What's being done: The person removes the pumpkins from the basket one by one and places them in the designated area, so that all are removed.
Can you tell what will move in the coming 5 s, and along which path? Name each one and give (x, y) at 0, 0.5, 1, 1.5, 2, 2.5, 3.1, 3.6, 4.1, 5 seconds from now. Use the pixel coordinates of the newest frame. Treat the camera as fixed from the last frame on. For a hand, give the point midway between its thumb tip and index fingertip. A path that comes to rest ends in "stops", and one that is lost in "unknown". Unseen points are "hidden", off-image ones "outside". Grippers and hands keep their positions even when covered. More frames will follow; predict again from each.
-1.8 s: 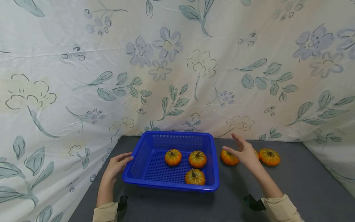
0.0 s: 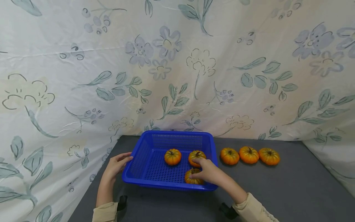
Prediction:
small orange pumpkin: (194, 178) (192, 177) (192, 177) (188, 177) (186, 177) (185, 176) (182, 171) (192, 164) (209, 157) (229, 165)
right hand: (192, 169) (191, 177) (191, 175) (191, 177) (190, 177) (188, 176) (186, 169) (197, 162) (215, 156) (235, 163)

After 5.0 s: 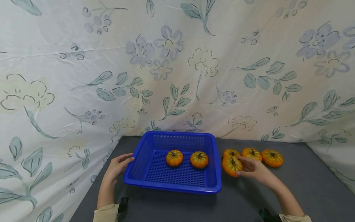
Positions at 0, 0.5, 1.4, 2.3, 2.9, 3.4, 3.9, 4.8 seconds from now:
right hand: (238, 165) (240, 169) (241, 168) (237, 157) (224, 150) (211, 148) (198, 149) (184, 159)

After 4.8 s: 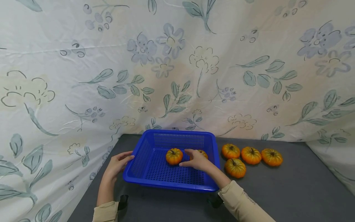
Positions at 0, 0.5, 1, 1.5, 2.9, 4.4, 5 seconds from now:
small orange pumpkin: (174, 156) (174, 156) (174, 156) (174, 156) (174, 157) (171, 167) (171, 167)
right hand: (183, 158) (181, 160) (181, 155) (179, 141) (177, 152) (175, 164) (174, 164)

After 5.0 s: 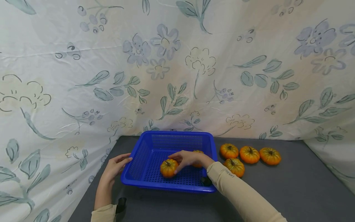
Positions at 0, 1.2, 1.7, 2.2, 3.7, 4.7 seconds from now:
small orange pumpkin: (169, 168) (168, 164) (167, 159) (171, 153) (232, 156) (256, 172)
right hand: (172, 165) (170, 162) (170, 157) (174, 150) (238, 154) (263, 171)

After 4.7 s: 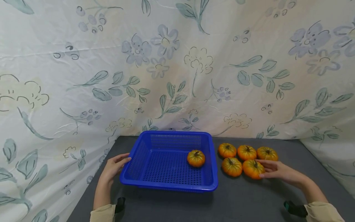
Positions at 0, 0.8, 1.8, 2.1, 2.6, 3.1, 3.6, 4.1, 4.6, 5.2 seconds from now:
small orange pumpkin: (196, 158) (196, 158) (196, 158) (196, 158) (196, 158) (196, 158) (196, 158) (194, 158) (189, 160) (184, 164)
right hand: (260, 167) (258, 160) (235, 141) (227, 137) (210, 138) (198, 143) (195, 147) (193, 154) (191, 159) (187, 164)

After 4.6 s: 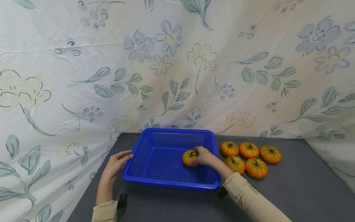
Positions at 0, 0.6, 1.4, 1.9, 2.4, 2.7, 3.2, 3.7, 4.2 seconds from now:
small orange pumpkin: (191, 158) (186, 163) (187, 158) (191, 154) (205, 149) (216, 146) (238, 145) (260, 152) (278, 164)
right hand: (193, 157) (189, 162) (190, 157) (195, 152) (210, 146) (221, 144) (243, 143) (265, 151) (283, 162)

